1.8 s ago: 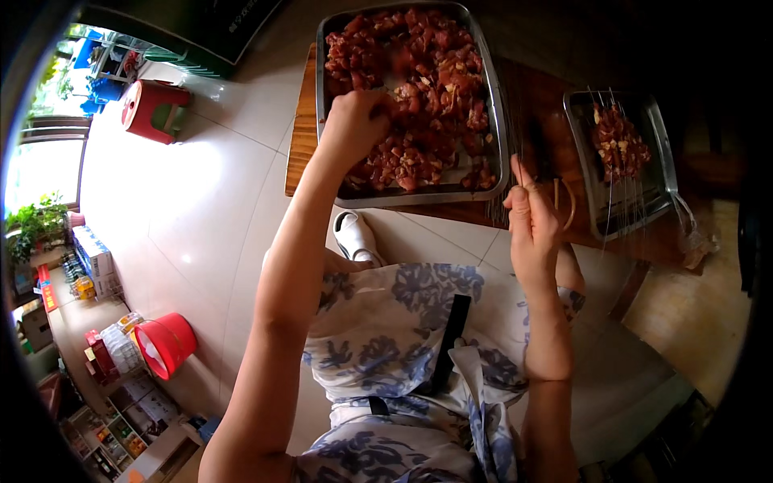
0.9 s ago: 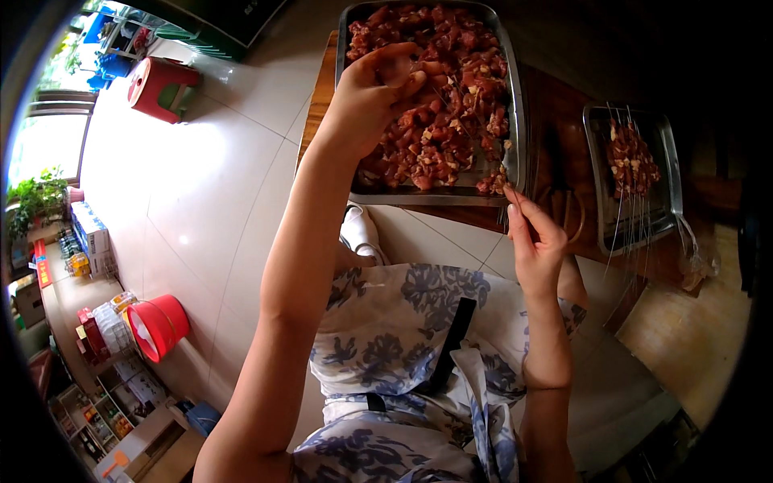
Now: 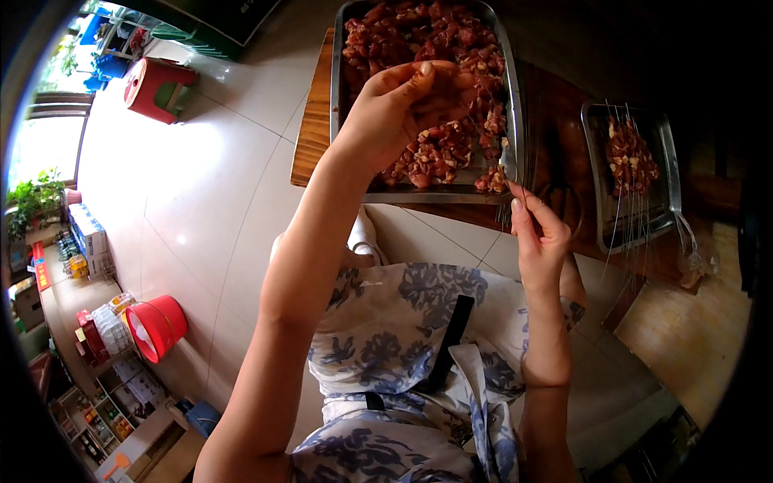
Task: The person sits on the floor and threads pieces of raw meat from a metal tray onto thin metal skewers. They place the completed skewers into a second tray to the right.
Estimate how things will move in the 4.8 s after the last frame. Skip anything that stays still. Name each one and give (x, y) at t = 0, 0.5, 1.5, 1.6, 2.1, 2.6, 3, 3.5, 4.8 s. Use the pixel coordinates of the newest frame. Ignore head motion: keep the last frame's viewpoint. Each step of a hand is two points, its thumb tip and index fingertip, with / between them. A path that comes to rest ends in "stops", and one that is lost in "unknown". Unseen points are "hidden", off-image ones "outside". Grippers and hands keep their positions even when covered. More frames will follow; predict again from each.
thin metal skewer: (484, 145) (480, 145) (497, 134) (496, 133) (471, 142) (475, 142) (477, 145) (479, 146) (477, 138)
raw meat chunk: (440, 77) (451, 92) (494, 127) (493, 125) hidden hidden hidden hidden hidden
fatty raw meat piece: hidden hidden hidden (423, 73) (424, 76) (426, 72) (433, 67) (445, 75) hidden
left hand: (428, 69)/(451, 68) (439, 82)/(454, 82) (414, 78)/(419, 61) (415, 87)/(423, 64) (411, 74)/(421, 59) (415, 71)/(422, 56) (426, 64)/(431, 53) (439, 73)/(445, 62) (396, 50)/(400, 35)

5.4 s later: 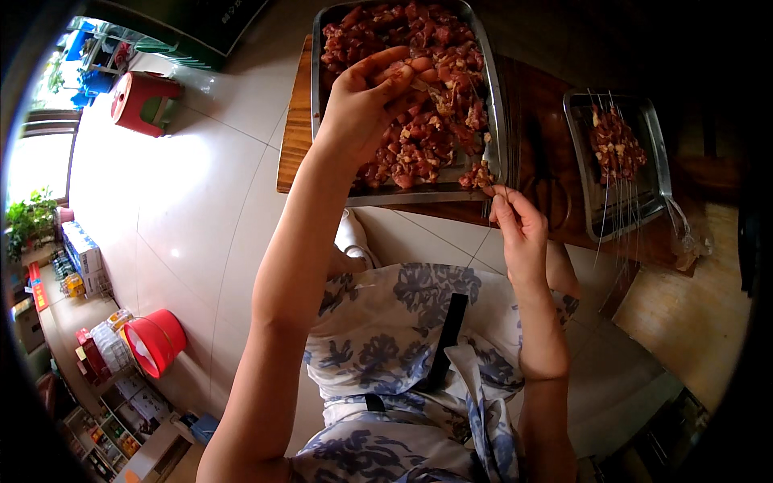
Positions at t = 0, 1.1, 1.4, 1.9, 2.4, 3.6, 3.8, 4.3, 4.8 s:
thin metal skewer: (463, 139) (472, 142) (477, 133) (485, 132) (472, 131) (457, 142) stops
raw meat piece: (418, 75) (455, 104) (461, 95) (473, 92) (462, 97) hidden hidden hidden hidden
left hand: (398, 70)/(404, 52) (451, 112)/(451, 89) (431, 118)/(428, 87) (409, 92)/(419, 72) (404, 87)/(416, 67) (420, 80)/(414, 67) (421, 77)/(417, 60) (407, 68)/(414, 54) (408, 64)/(422, 57)

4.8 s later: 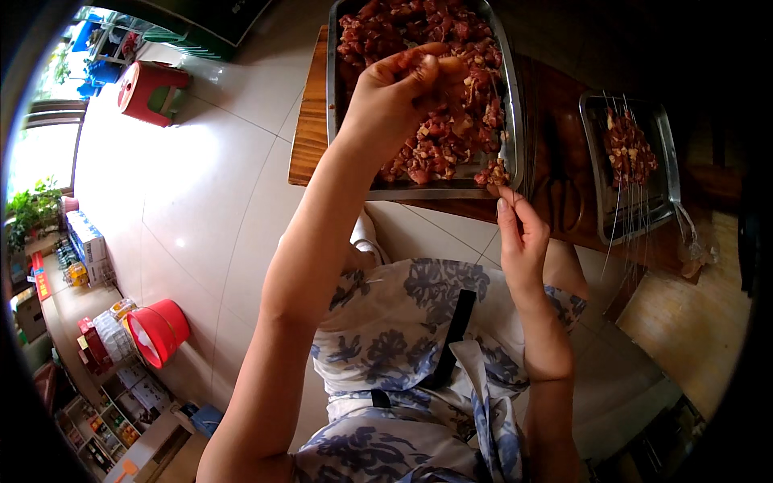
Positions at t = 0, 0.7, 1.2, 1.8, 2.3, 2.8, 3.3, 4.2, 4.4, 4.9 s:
thin metal skewer: (472, 139) (468, 141) (466, 136) (469, 137) (477, 139) (476, 137) (476, 137) (477, 137) (479, 137) (496, 130)
raw meat strip: (437, 65) (423, 64) (417, 61) (435, 69) (455, 76) (447, 70) (450, 68) (455, 71) (468, 84) (489, 100)
left hand: (427, 58)/(441, 52) (427, 59)/(444, 68) (422, 57)/(441, 68) (438, 65)/(459, 78) (457, 78)/(477, 89) (446, 69)/(449, 55) (446, 65)/(455, 54) (446, 70)/(465, 68) (464, 84)/(478, 81) (496, 111)/(502, 112)

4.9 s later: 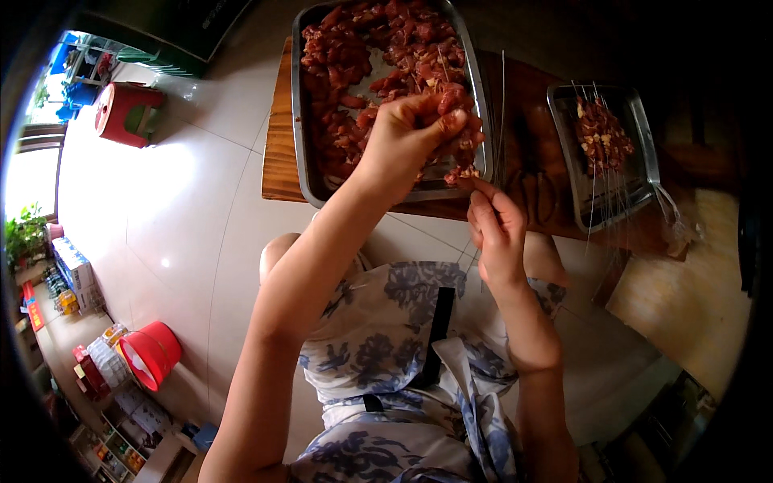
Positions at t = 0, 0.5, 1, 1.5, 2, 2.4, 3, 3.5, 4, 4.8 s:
thin metal skewer: (460, 130) (468, 127) (604, 127) (605, 143) hidden hidden hidden hidden hidden hidden
thin metal skewer: (502, 118) (508, 111) (521, 110) (535, 110) (449, 130) (437, 132) (439, 137) (447, 137) (475, 124) (454, 133)
raw meat strip: (452, 100) (453, 97) (590, 94) hidden hidden hidden hidden hidden hidden hidden
fatty raw meat chunk: hidden hidden hidden hidden (400, 96) (385, 68) (394, 76) (426, 91) (467, 104) (445, 123)
left hand: (459, 111)/(466, 112) (474, 139)/(479, 119) (425, 121)/(430, 91) (350, 88)/(361, 63) (395, 106)/(404, 95) (375, 66)/(389, 64) (395, 71)/(400, 67) (421, 91)/(429, 87) (418, 123)/(425, 109) (401, 117)/(416, 93)
right hand: (475, 196)/(462, 179) (487, 185)/(475, 179) (609, 173)/(608, 162) (529, 182)/(516, 162) (491, 190)/(475, 180) (482, 200)/(476, 179) (479, 200)/(472, 179) (476, 198)/(470, 180) (500, 183)/(493, 178) (494, 184)/(495, 176)

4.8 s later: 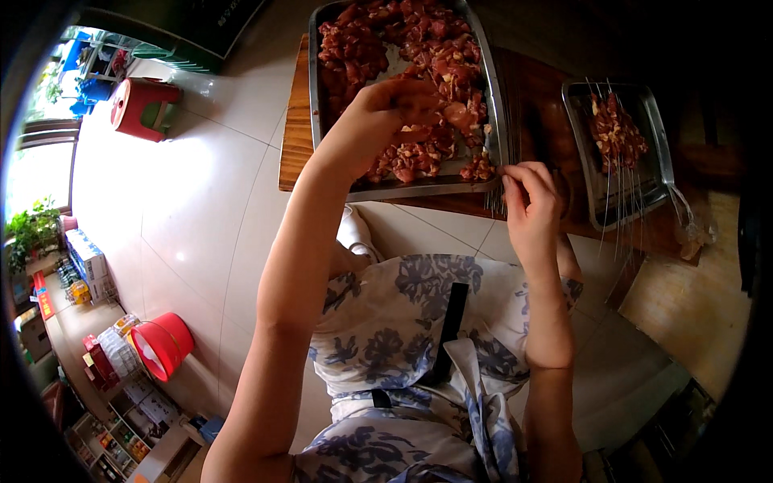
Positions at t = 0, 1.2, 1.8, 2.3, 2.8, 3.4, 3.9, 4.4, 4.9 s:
thin metal skewer: (469, 127) (466, 126) (481, 127) (497, 120) (496, 123) (493, 121) (494, 121) (484, 127) (468, 136)
fatty raw meat chunk: (460, 117) (461, 117) (474, 114) (491, 106) (490, 110) (488, 109) (489, 108) (479, 117) (466, 133)
raw meat piece: hidden hidden hidden hidden hidden hidden (466, 76) (428, 62) (429, 69)
left hand: (417, 110)/(431, 87) (400, 63)/(418, 54) (345, 88)/(349, 72) (433, 157)/(444, 154) (446, 81)/(447, 62) (444, 94)/(445, 74) (449, 108)/(467, 98) (416, 65)/(432, 55) (418, 65)/(428, 56)
right hand: (509, 179)/(510, 171) (500, 187)/(498, 177) (512, 183)/(510, 174) (522, 176)/(521, 170) (519, 182)/(518, 176) (517, 182)/(514, 176) (517, 181)/(513, 175) (510, 189)/(508, 181) (502, 194)/(500, 184)

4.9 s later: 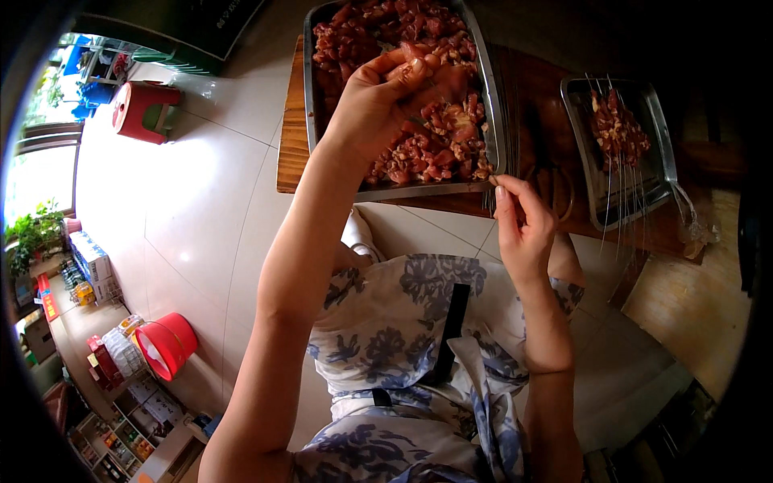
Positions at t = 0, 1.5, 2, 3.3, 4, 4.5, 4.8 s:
thin metal skewer: (465, 134) (480, 129) (493, 125) (448, 136) (464, 131) (479, 124) (465, 132)
fatty raw meat chunk: (463, 132) hidden (502, 149) (465, 159) (481, 156) (489, 150) (478, 160)
raw meat piece: (423, 68) (479, 119) (491, 118) (447, 133) (468, 133) stops
raw meat strip: hidden hidden hidden (375, 53) (439, 86) (464, 95) (445, 95)
left hand: (412, 65)/(422, 55) (475, 108)/(482, 91) (498, 163)/(498, 128) (370, 55)/(380, 39) (450, 94)/(456, 81) (476, 120)/(481, 112) (440, 86)/(447, 81)
right hand: (500, 193)/(498, 182) (504, 184)/(495, 181) (513, 179)/(509, 184) (487, 189)/(484, 182) (497, 187)/(493, 181) (501, 178)/(497, 181) (493, 184)/(489, 188)

